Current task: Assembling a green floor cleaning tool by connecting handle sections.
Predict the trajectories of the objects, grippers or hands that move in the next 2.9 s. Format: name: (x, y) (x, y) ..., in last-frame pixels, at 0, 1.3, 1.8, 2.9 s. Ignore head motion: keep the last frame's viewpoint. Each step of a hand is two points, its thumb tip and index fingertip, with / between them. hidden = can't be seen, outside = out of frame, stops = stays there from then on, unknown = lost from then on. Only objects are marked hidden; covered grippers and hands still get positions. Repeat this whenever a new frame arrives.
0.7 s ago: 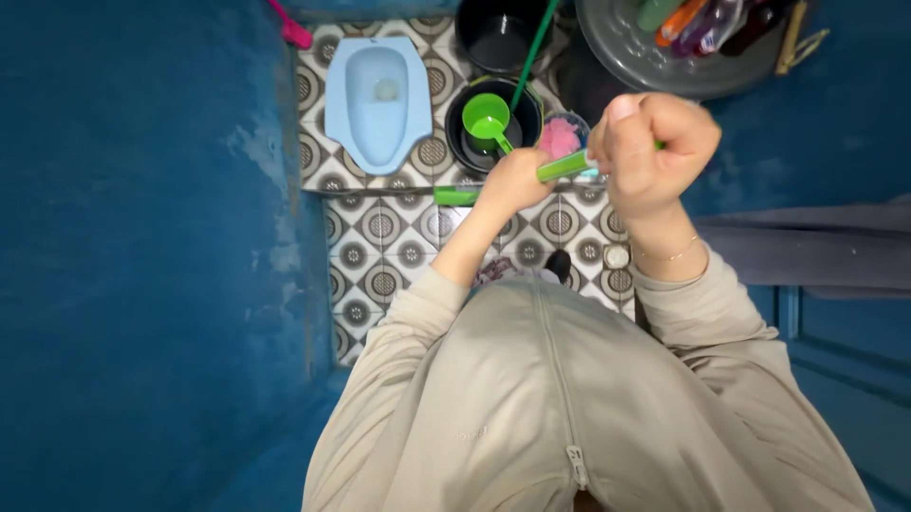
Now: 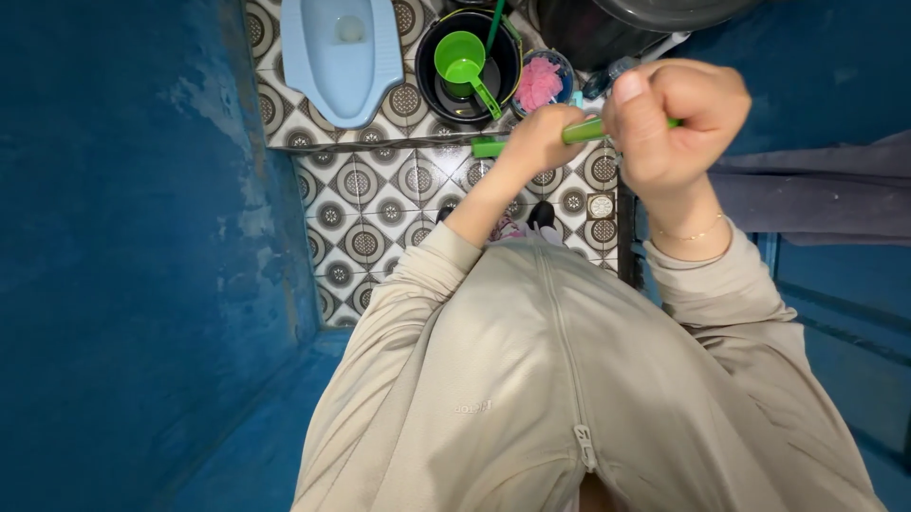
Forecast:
green long-handled floor brush: (575, 134) (547, 149) (545, 155) (471, 145)
left hand: (584, 134)/(571, 137) (549, 152)/(541, 145) (558, 155)/(553, 147) (485, 134)/(474, 145)
right hand: (625, 78)/(653, 140) (605, 96)/(618, 178) (552, 118)/(585, 182) (502, 104)/(529, 152)

